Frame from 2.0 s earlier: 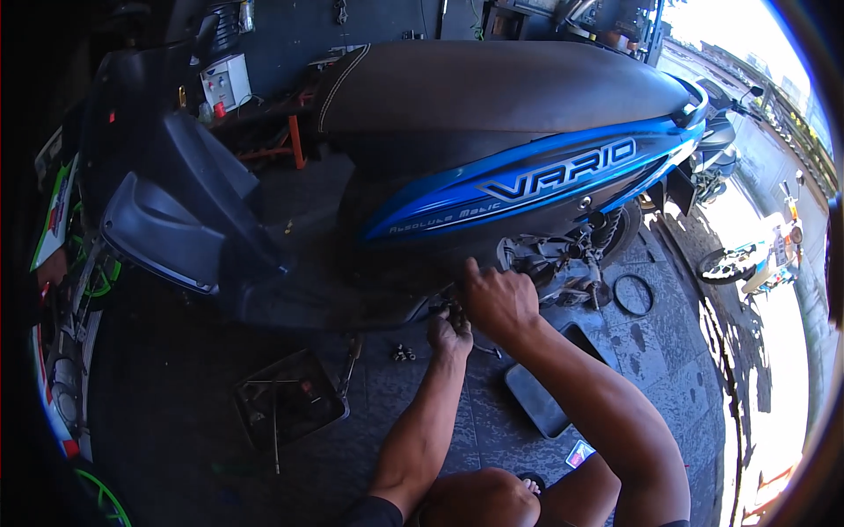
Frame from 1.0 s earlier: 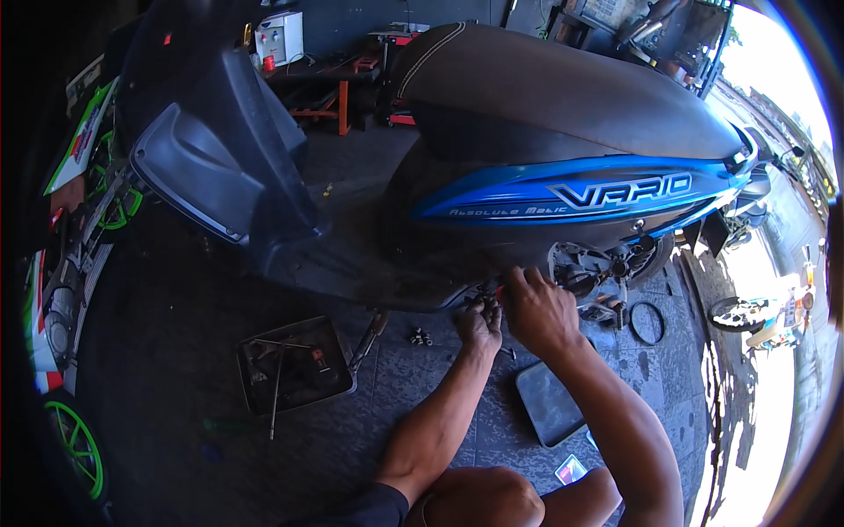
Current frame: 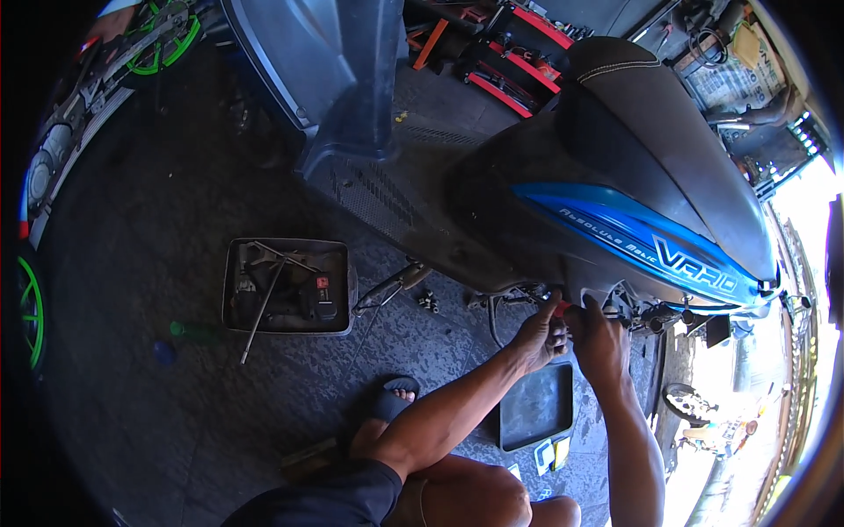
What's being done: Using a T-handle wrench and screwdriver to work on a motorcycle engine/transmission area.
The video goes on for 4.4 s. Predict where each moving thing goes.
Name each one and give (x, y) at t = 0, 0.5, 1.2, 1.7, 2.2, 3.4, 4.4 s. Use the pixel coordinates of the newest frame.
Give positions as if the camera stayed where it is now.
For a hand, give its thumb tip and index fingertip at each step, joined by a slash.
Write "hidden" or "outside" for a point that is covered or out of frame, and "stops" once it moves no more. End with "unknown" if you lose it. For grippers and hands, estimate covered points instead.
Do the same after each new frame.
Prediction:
green plastic bottle: (194, 331) (194, 331) (194, 331) (194, 331) (194, 331) (194, 331) (139, 335)
left hand: (560, 294)/(564, 314) (559, 294)/(561, 316) (545, 297)/(552, 307) (480, 361)/(482, 377) (312, 337)/(316, 347) (165, 337)/(163, 319) (122, 329)/(115, 317)
right hand: (572, 318)/(583, 297) (569, 324)/(579, 301) (572, 315)/(579, 300) (576, 320)/(569, 295) (577, 313)/(581, 282) (583, 299)/(576, 285) (586, 300)/(578, 290)

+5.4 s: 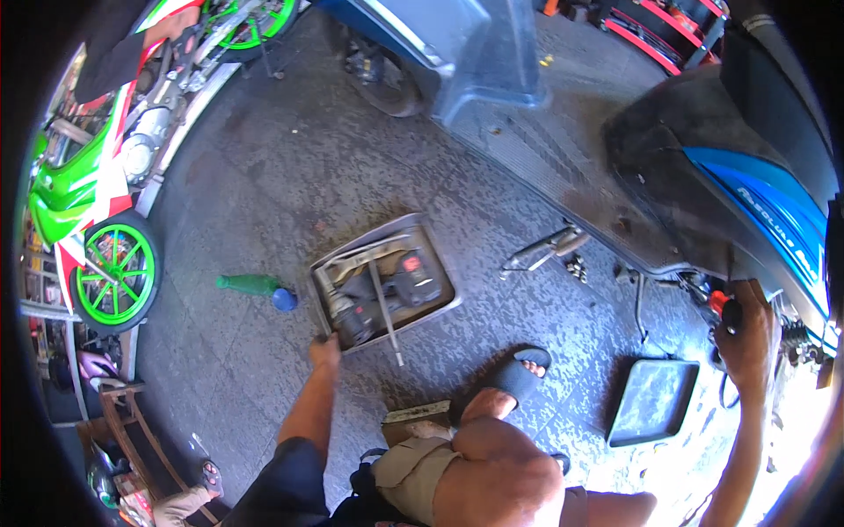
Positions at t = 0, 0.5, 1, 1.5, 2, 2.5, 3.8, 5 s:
screwdriver with red and black handle: (721, 304) (718, 306) (462, 351) hidden hidden hidden hidden hidden
metal tray full of tools: (384, 283) (337, 339) (323, 334) stops
empty dark plastic tray: (653, 401) (653, 401) (653, 401) (653, 401) (653, 401) (653, 401) (653, 401) (626, 391)
bunch of spare-part packages: (643, 464) (643, 464) (643, 464) (643, 464) (643, 464) (609, 479) (648, 463) (593, 502)
left hand: (329, 334)/(322, 337) (297, 385)/(294, 389) (436, 310)/(469, 311) (362, 286)/(354, 277) (449, 293)/(447, 283) (565, 359)/(570, 355) (614, 472)/(627, 455) (599, 383)/(595, 368)
right hand: (733, 321)/(730, 294) (724, 319)/(725, 295) (536, 413)/(566, 341) (659, 478)/(662, 475) (593, 519)/(590, 519) (585, 477)/(603, 471) (637, 464)/(647, 460) (579, 497)/(582, 493)

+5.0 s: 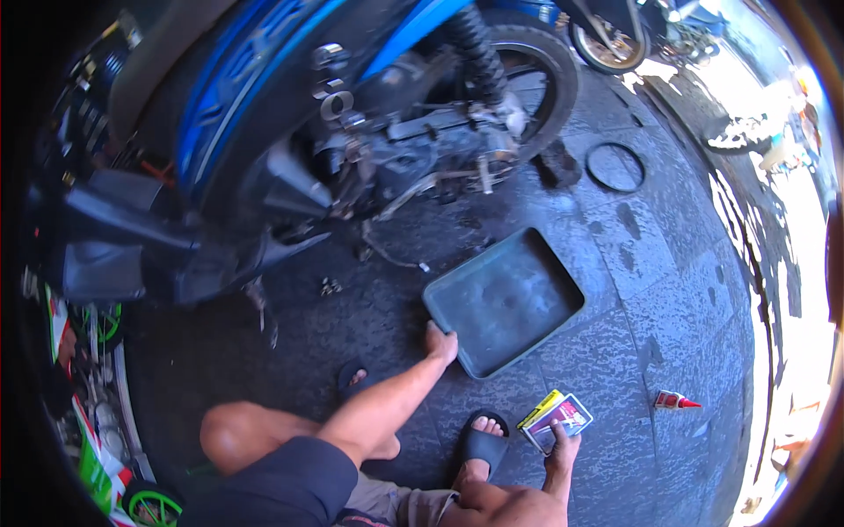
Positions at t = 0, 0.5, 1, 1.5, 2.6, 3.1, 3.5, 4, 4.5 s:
empty dark plastic tray: (504, 302) (433, 321) (261, 395) hidden hidden hidden hidden hidden hidden
bunch of spare-part packages: (555, 422) (622, 393) (614, 286) (593, 375) (623, 487) (684, 487) (819, 335) (778, 138) (727, 61)
small oil bottle with red nozzle: (674, 401) (674, 401) (674, 401) (674, 401) (672, 409) (685, 291) (651, 47) (702, 7) outside
left hand: (454, 328)/(441, 322) (363, 284)/(356, 279) (227, 438)/(227, 434) (228, 395)/(235, 395) (655, 411)/(669, 403) (663, 309)/(665, 288) (633, 107)/(610, 75) (718, 39)/(695, 23) outside
right hand: (557, 423)/(565, 413) (630, 392)/(631, 380) (603, 290)/(610, 264) (582, 383)/(592, 366) (585, 500)/(593, 493) (643, 520)/(646, 516) (781, 377)/(778, 371) (773, 170)/(768, 170) (728, 80)/(723, 83)

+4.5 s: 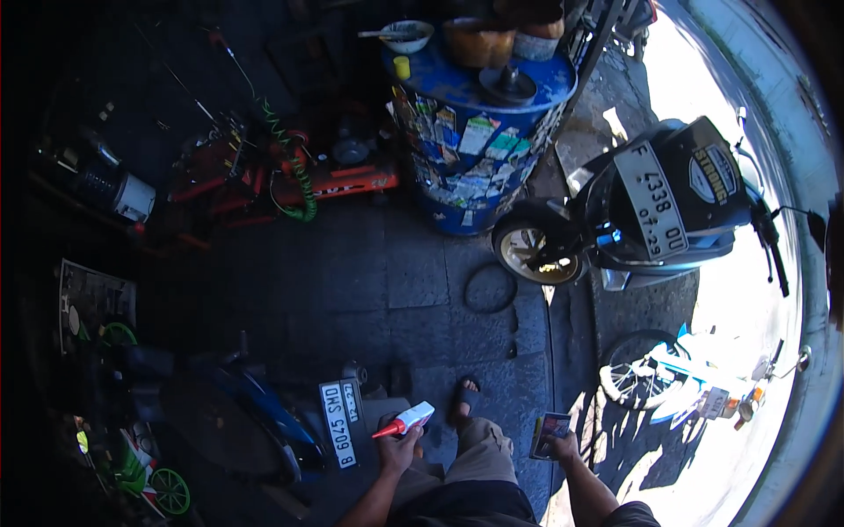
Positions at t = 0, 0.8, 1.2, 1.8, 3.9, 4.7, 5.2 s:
bunch of spare-part packages: (550, 436) (517, 246) (502, 237) (623, 119) hidden hidden hidden
small oil bottle with red nozzle: (406, 420) (359, 228) (426, 57) (441, 67) (441, 67) hidden hidden
left hand: (418, 426)/(409, 419) (373, 235)/(360, 234) (427, 83)/(421, 71) outside (525, 495)/(528, 497) outside outside
right hand: (545, 437)/(547, 430) (509, 248)/(511, 237) (495, 239)/(510, 236) (612, 114)/(627, 127) (432, 363)/(439, 355) (289, 451)/(301, 444) (259, 441)/(275, 437)

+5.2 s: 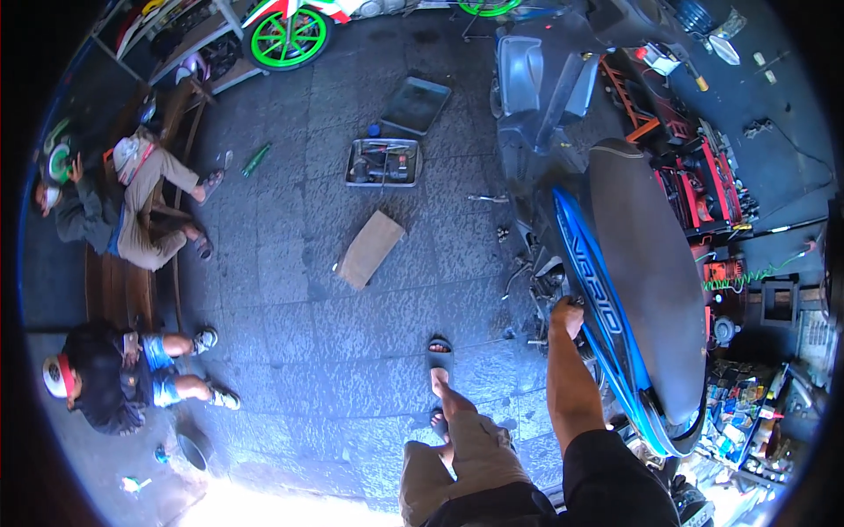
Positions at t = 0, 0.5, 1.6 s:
keys on a key ring: (571, 302) (543, 275) hidden
left hand: outside (319, 374)/(313, 355) outside
right hand: (570, 294)/(568, 310) (531, 266)/(534, 282) (600, 56)/(598, 57)

